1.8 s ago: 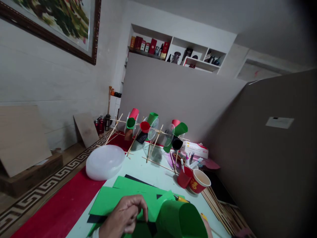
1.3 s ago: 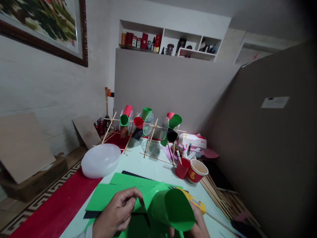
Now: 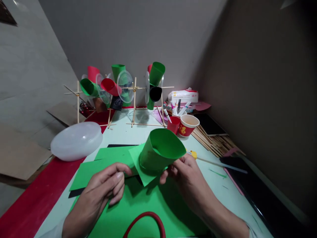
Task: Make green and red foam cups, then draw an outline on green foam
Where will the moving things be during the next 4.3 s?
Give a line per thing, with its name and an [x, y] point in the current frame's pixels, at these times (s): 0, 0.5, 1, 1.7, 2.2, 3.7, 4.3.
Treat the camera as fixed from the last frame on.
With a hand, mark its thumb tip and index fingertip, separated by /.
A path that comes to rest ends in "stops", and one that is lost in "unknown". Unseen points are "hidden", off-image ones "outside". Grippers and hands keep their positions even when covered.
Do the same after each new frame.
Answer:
green foam cup with square base: [158, 153] [149, 159] [150, 161] [147, 167] [137, 198] [147, 185] [150, 175]
left hand: [126, 169]/[131, 174] [132, 181]/[132, 196] [132, 187]/[123, 207] [127, 179]/[124, 193] unknown
right hand: [162, 152]/[158, 164] [155, 159]/[153, 167] [151, 168]/[153, 175] [177, 169]/[167, 135] [142, 219]/[134, 179] [153, 170]/[145, 160] [166, 157]/[153, 145]

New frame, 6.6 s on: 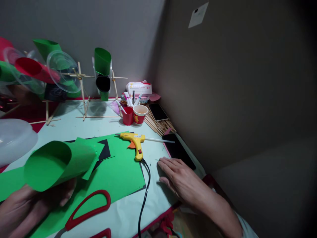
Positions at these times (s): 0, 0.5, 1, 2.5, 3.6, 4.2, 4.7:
green foam cup with square base: hidden [39, 151] hidden [84, 188] [65, 192] [79, 176] [77, 175]
red-handled scissors: [82, 221] [82, 221] [73, 227] [114, 149] [113, 156] [122, 143] [124, 142]
right hand: [160, 178]/[156, 166] [166, 216]/[155, 221] [71, 220]/[81, 212] [89, 158]/[96, 149] [77, 170]/[98, 149] [98, 148]/[109, 140] [101, 144]/[111, 137]

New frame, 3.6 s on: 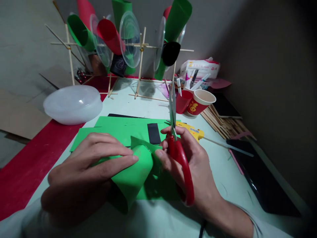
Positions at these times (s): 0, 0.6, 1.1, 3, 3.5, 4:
green foam cup with square base: [134, 175] [142, 158] [145, 159] [131, 158] [137, 184] [120, 153]
red-handled scissors: [175, 147] [184, 134] [189, 134] [177, 139] [177, 140] [173, 153]
left hand: [107, 141]/[122, 133] [115, 148]/[118, 126] unknown
right hand: [147, 154]/[164, 134] [167, 133]/[172, 125] [177, 130]/[179, 122] [163, 148]/[165, 134] [162, 147]/[164, 135] [159, 149]/[161, 143]

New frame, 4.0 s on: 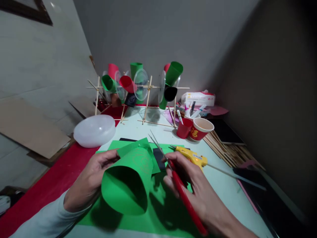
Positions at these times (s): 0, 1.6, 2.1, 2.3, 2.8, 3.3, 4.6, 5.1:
green foam cup with square base: [130, 177] [130, 187] [123, 183] [121, 181] [118, 181] [102, 176] [136, 182] [136, 182]
red-handled scissors: [176, 180] [173, 186] [176, 185] [176, 186] [178, 182] [183, 173] [167, 172] [164, 172]
left hand: [122, 160]/[126, 154] [126, 164]/[128, 160] [121, 160]/[120, 158] [115, 164]/[117, 155] [117, 157]/[118, 152] [117, 159]/[117, 153] [135, 163]/[133, 167] [130, 159]/[128, 162]
right hand: [162, 176]/[164, 169] [169, 185]/[166, 186] [155, 190]/[167, 187] [157, 190]/[168, 193] [160, 187]/[166, 182] [167, 171]/[170, 171] [167, 175]/[163, 159] [162, 176]/[161, 163]

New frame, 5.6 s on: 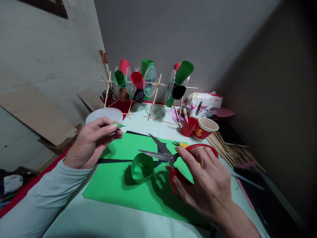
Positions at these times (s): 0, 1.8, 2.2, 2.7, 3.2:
green foam cup with square base: [142, 168] [142, 168] [140, 172] [148, 177] [158, 193]
red-handled scissors: [178, 161] [180, 155] [183, 159] [181, 161] [185, 160]
small green foam offcut: [118, 125] [73, 214] hidden hidden hidden
left hand: [122, 127]/[117, 126] [86, 186]/[78, 184] [146, 159]/[141, 160] [147, 155]/[146, 158] [149, 144]/[155, 147]
right hand: [175, 168]/[175, 150] [176, 159]/[176, 150] [175, 158]/[174, 150] [168, 166]/[168, 152] [170, 167]/[174, 153]

